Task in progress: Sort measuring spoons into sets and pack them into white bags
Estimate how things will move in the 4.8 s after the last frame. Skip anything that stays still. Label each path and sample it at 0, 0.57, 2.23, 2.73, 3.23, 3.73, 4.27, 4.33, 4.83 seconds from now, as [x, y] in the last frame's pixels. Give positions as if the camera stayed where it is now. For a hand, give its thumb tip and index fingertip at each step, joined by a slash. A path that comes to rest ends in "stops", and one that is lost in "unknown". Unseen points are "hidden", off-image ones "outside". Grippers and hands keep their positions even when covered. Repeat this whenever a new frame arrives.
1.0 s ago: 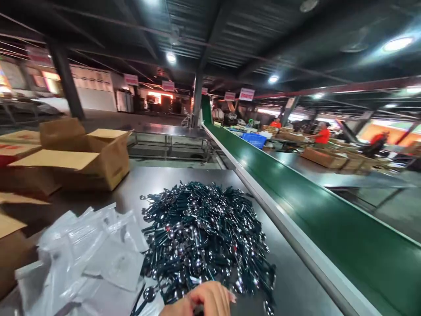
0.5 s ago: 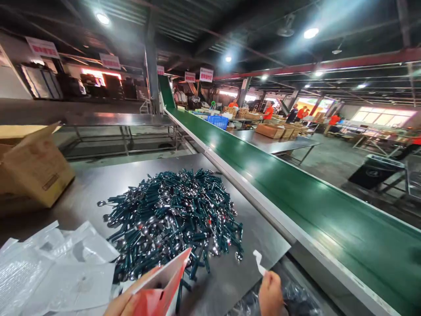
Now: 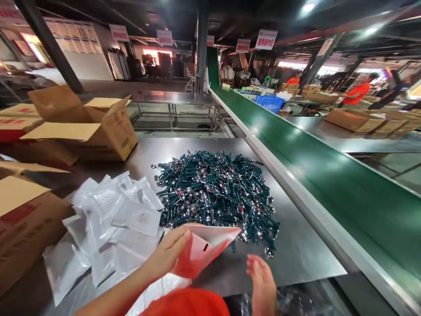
white bubble bag: [203, 248] [198, 257] [108, 204] [120, 211] [120, 211] [120, 211] [120, 211] [120, 211] hidden
bunch of green-handled spoons: hidden hidden hidden hidden hidden [212, 178] [219, 185] [217, 191] [189, 249]
left hand: [191, 229]/[202, 234] [176, 241]/[189, 238] [114, 199]/[93, 192] [132, 211]/[123, 202] [138, 218]/[132, 211] [138, 217]/[133, 210] [139, 216]/[135, 207] [140, 214]/[136, 206] [171, 210]/[180, 219]
right hand: [252, 251]/[246, 247] [219, 251]/[213, 243] [223, 234]/[226, 234] [219, 203]/[219, 204] [210, 170]/[215, 168] [208, 179]/[215, 175] [215, 186]/[214, 182] [213, 193]/[213, 190] [190, 244]/[184, 239]

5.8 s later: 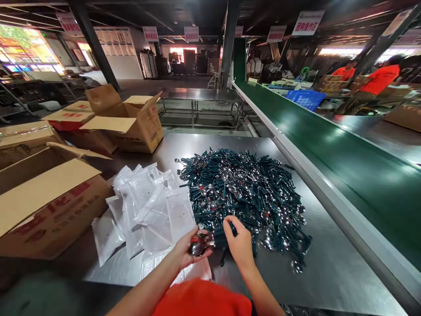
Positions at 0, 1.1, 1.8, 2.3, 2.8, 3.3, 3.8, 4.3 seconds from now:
bunch of green-handled spoons: [205, 243] [207, 234] [210, 244] [212, 250] [212, 249] [211, 250] [209, 254] [197, 239]
left hand: [200, 226]/[205, 232] [202, 228]/[203, 248] [199, 232]/[204, 253] [203, 237]/[203, 252] [201, 236]/[206, 253] [197, 232]/[201, 256] [203, 239]/[206, 266] [192, 232]/[194, 253]
right hand: [223, 221]/[223, 221] [234, 239]/[234, 229] [238, 248]/[232, 245] [227, 245]/[228, 252] [226, 240]/[225, 237] [231, 246]/[228, 249] [225, 240]/[214, 231] [244, 220]/[234, 221]

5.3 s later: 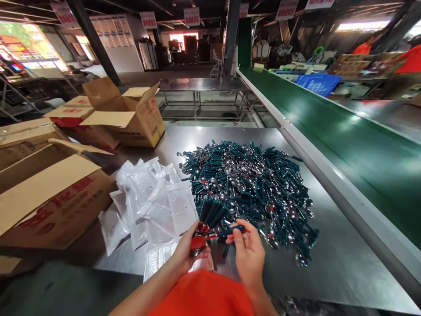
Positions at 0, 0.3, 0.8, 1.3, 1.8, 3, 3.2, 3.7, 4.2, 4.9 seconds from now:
bunch of green-handled spoons: [207, 225] [207, 226] [208, 233] [208, 238] [208, 240] [213, 249] [213, 251] [212, 247] [239, 251] [237, 231]
white bubble bag: [164, 262] [164, 262] [164, 262] [164, 262] [164, 262] [164, 262] [164, 262] [164, 262] [177, 255] [186, 251]
left hand: [197, 222]/[205, 231] [197, 224]/[204, 235] [199, 230]/[202, 240] [200, 231]/[203, 245] [202, 233]/[204, 248] [209, 233]/[210, 256] [207, 231]/[208, 255] [203, 232]/[201, 252] [209, 258]/[203, 261] [204, 237]/[203, 238]
right hand: [239, 228]/[237, 222] [231, 231]/[227, 223] [227, 231]/[228, 230] [225, 238]/[225, 227] [229, 236]/[219, 222] [227, 243]/[216, 222] [219, 252]/[212, 230] [216, 232]/[218, 232] [247, 235]/[250, 241] [253, 229]/[255, 230]

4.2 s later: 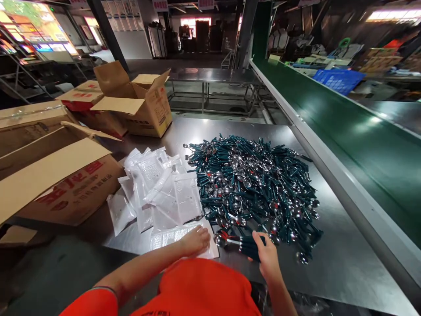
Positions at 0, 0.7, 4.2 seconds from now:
bunch of green-handled spoons: [242, 244] [243, 225] hidden
white bubble bag: [183, 241] [192, 238] [237, 241]
left hand: [212, 247]/[206, 249] [209, 227]/[208, 228] [226, 225]/[238, 224]
right hand: [252, 230]/[254, 235] [260, 224]/[261, 226] [260, 223]/[245, 226]

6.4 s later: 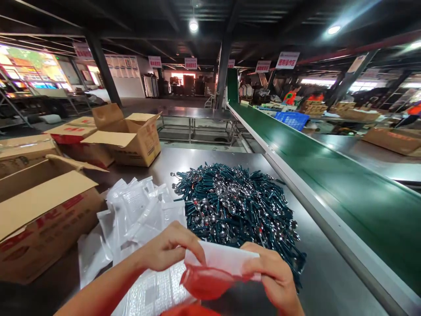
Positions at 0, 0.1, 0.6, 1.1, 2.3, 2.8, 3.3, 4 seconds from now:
white bubble bag: [217, 270] [219, 272] [223, 257] [138, 204] hidden hidden hidden hidden
bunch of green-handled spoons: hidden hidden hidden hidden [269, 256] [278, 274] [241, 272] [218, 268]
left hand: [196, 247]/[209, 267] [198, 248]/[210, 266] [208, 247]/[209, 238] [138, 193]/[123, 190] [158, 225]/[156, 216] [157, 225]/[157, 216] [206, 233]/[206, 227] [203, 217]/[201, 220]
right hand: [255, 267]/[240, 277] [259, 267]/[242, 276] [234, 248]/[249, 245] [255, 251]/[256, 250] [267, 247]/[273, 246] [264, 256]/[267, 261] [235, 264]/[233, 268] [221, 281]/[205, 270]

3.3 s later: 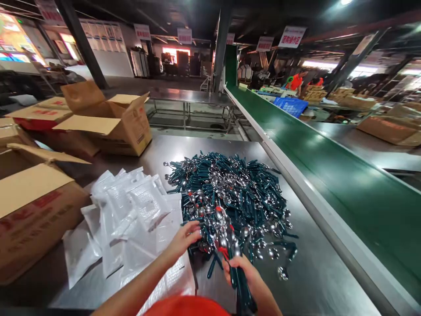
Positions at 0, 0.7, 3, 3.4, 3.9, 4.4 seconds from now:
bunch of green-handled spoons: [236, 268] [213, 271] [203, 252] [205, 255] [200, 267] [194, 265]
left hand: [200, 230]/[200, 222] [197, 216]/[194, 218] [195, 217]/[200, 219] [188, 211]/[189, 212] [200, 218]/[199, 212] [198, 216]/[202, 220]
right hand: [229, 260]/[227, 264] [215, 284]/[199, 270] [197, 247]/[196, 234] [209, 233]/[208, 238] [194, 245]/[192, 254] [203, 248]/[200, 244]

